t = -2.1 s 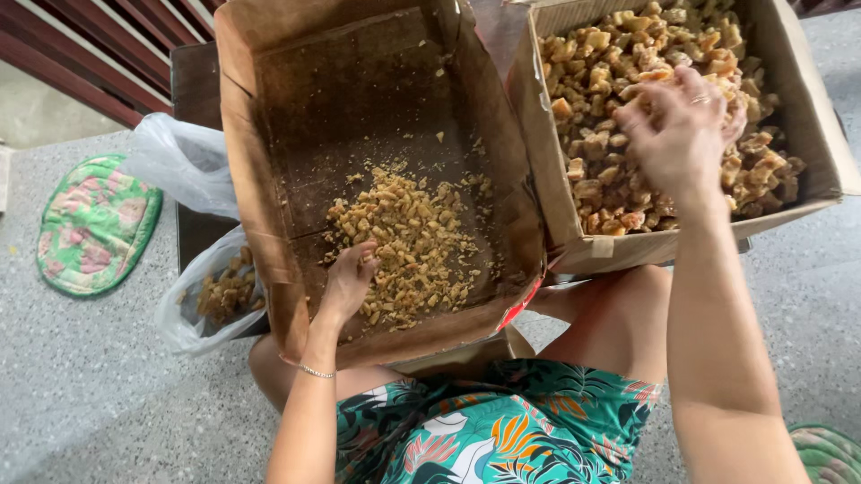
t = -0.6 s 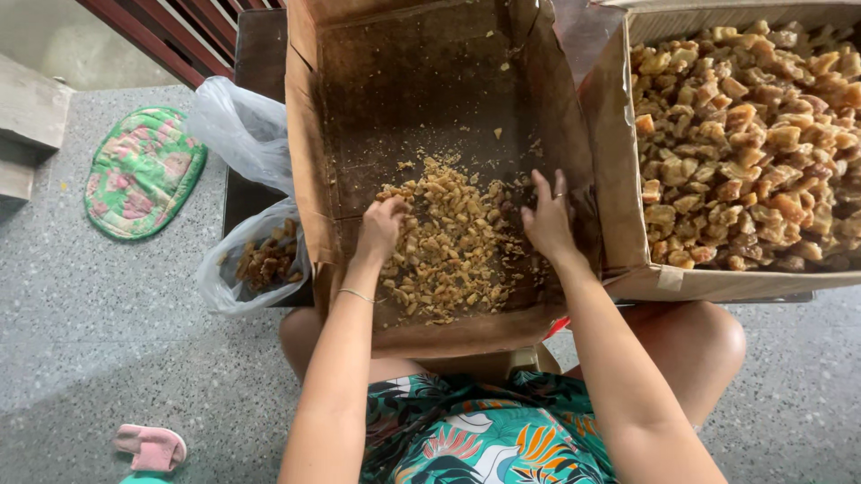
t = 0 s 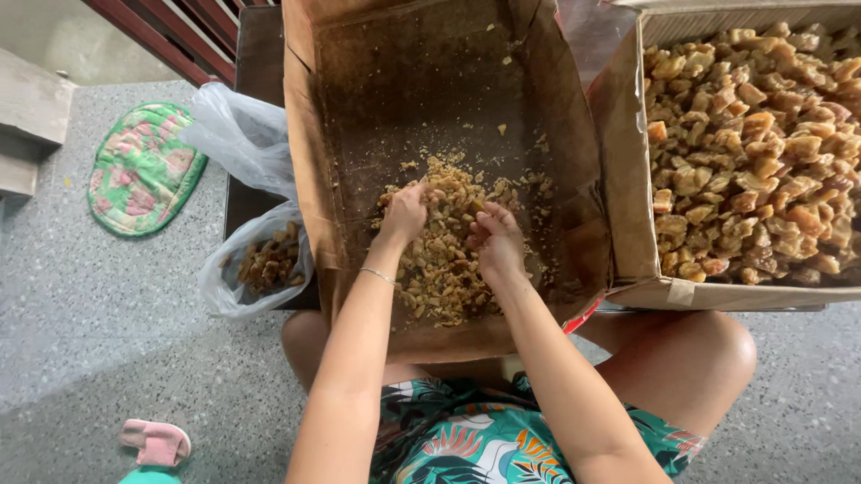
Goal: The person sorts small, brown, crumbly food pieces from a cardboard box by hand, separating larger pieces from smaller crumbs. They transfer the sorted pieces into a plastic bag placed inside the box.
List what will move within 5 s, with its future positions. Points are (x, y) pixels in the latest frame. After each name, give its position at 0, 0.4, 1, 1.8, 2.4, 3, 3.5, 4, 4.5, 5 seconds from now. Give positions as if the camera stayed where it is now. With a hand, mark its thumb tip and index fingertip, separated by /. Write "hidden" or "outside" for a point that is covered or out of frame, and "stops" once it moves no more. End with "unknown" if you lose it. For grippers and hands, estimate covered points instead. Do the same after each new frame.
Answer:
handful of golden-brown food chunks: hidden (473, 264) (477, 265) (479, 271) (479, 268) (487, 272) (489, 270) (486, 269) (491, 264) (466, 267)
left hand: (413, 201)/(433, 183) (428, 206)/(430, 192) (404, 211)/(402, 207) (401, 225)/(402, 222) (432, 249)/(425, 238) (408, 228)/(412, 226) (410, 224)/(407, 220) (425, 259)/(414, 253) (379, 232)/(381, 235) (443, 262)/(449, 254)
right hand: (482, 216)/(486, 208) (477, 245)/(480, 235) (482, 244)/(479, 237) (486, 239)/(477, 245) (487, 237)/(470, 245) (495, 237)/(478, 242) (496, 237)/(481, 238) (489, 237)/(483, 247) (504, 234)/(493, 244) (485, 238)/(462, 244)

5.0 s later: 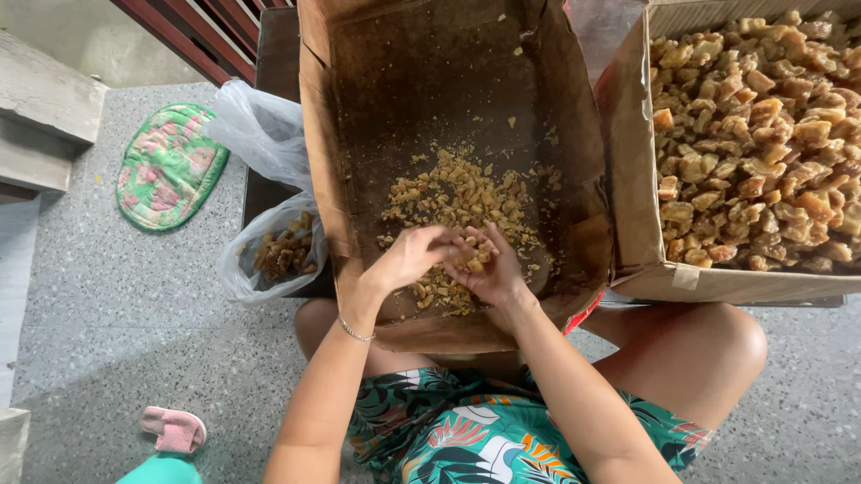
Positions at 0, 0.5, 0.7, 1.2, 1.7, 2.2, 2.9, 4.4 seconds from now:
handful of golden-brown food chunks: (474, 254) (488, 252) (492, 251) (478, 252) (488, 256) (472, 258) (549, 240) (551, 246)
left hand: (450, 247)/(456, 240) (400, 198)/(401, 183) (391, 201)/(391, 190) (436, 193)/(436, 182) (415, 196)/(418, 186) (448, 234)/(454, 234) (430, 214)/(434, 212) (446, 216)/(451, 180)
right hand: (493, 226)/(470, 232) (500, 222)/(485, 228) (506, 222)/(490, 228) (495, 223)/(471, 225) (498, 227)/(486, 230) (492, 231)/(467, 226) (571, 217)/(561, 214) (573, 228)/(560, 221)

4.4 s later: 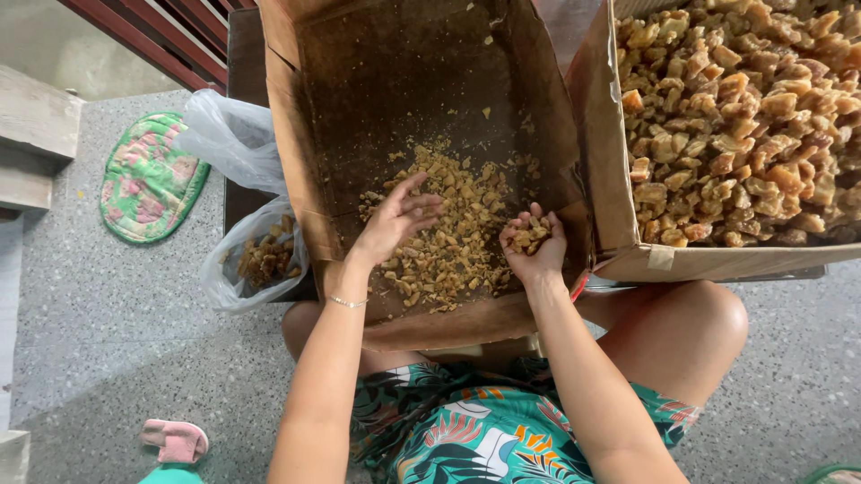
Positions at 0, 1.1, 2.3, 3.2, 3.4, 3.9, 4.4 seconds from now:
left hand: (421, 211)/(424, 174) (405, 228)/(406, 207) (439, 225)/(440, 226) (477, 234)/(486, 219) (469, 230)/(482, 218) (476, 247)/(485, 240) (451, 190)/(460, 178)
right hand: (551, 214)/(537, 208) outside/(838, 48) (496, 231)/(490, 235) (512, 229)/(496, 224) (515, 223)/(493, 222) (506, 231)/(485, 231) (514, 222)/(501, 227)

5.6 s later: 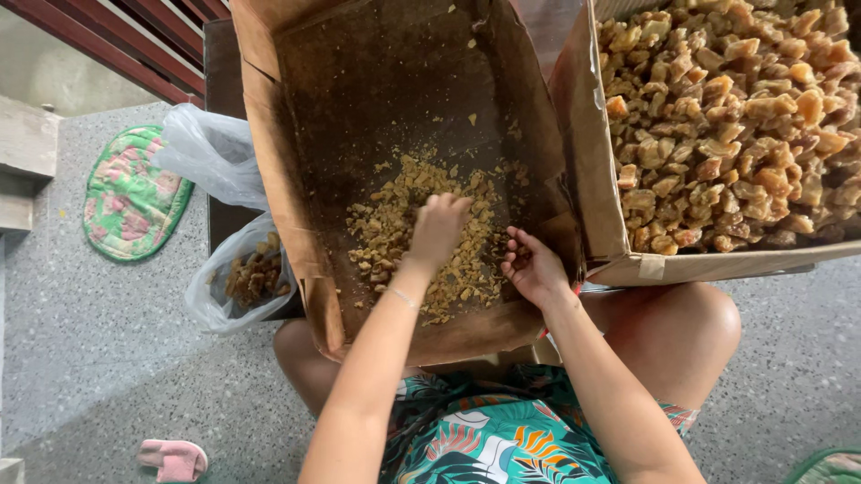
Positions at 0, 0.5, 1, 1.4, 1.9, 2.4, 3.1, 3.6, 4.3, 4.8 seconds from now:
small bunch of brown food pieces: (521, 255) (520, 256) (518, 256) (516, 259) (515, 259) (513, 264) (515, 265) (516, 264) (506, 264) hidden
left hand: (465, 214)/(468, 201) (464, 238)/(463, 236) (390, 190)/(384, 188) (391, 195)/(398, 197) (411, 197)/(407, 209) (393, 225)/(398, 219) (395, 237)/(398, 231) (407, 232)/(406, 222) (433, 222)/(441, 215) (452, 192)/(461, 183)
right hand: (524, 233)/(512, 231) (521, 233)/(510, 230) (519, 233)/(508, 231) (519, 233)/(509, 231) (515, 233)/(502, 235) (510, 238)/(500, 236) (512, 240)/(503, 238) (514, 238)/(504, 236) (505, 242)/(490, 243) (679, 175)/(652, 185)

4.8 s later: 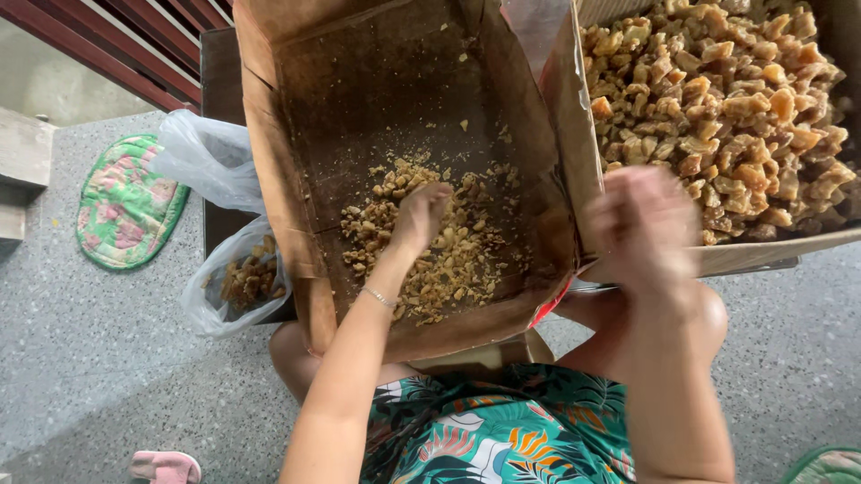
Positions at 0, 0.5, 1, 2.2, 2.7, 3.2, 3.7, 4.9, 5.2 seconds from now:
left hand: (438, 204)/(447, 195) (471, 207)/(488, 194) (384, 212)/(387, 209) (398, 254)/(397, 267) (379, 285)/(389, 278) (406, 270)/(407, 270) (418, 276)/(424, 270) (347, 289)/(350, 280) (374, 292)/(376, 284)
right hand: (644, 183)/(622, 193) (748, 144)/(751, 141) (455, 235)/(446, 220) (459, 239)/(453, 235) (425, 308)/(415, 297) (455, 259)/(433, 262) (445, 271)/(434, 271) unknown

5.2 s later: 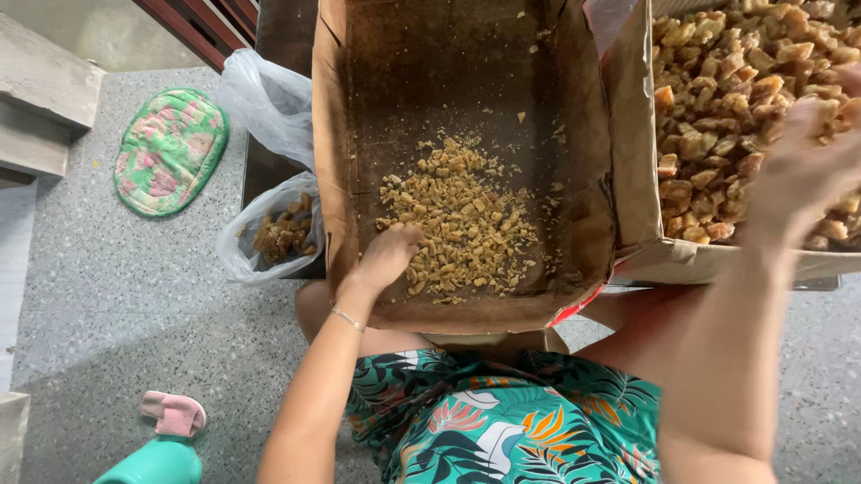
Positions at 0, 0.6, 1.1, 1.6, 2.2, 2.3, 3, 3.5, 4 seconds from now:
left hand: (414, 246)/(417, 239) (419, 216)/(428, 200) (392, 253)/(401, 244) (432, 241)/(440, 235) (404, 233)/(407, 232) (397, 226)/(404, 222) (409, 210)/(426, 187) (425, 227)/(425, 226) (395, 200)/(394, 187)
right hand: (780, 97)/(787, 80) (478, 216)/(464, 218) (506, 216)/(496, 214) (462, 236)/(450, 227) (512, 211)/(506, 207) stops

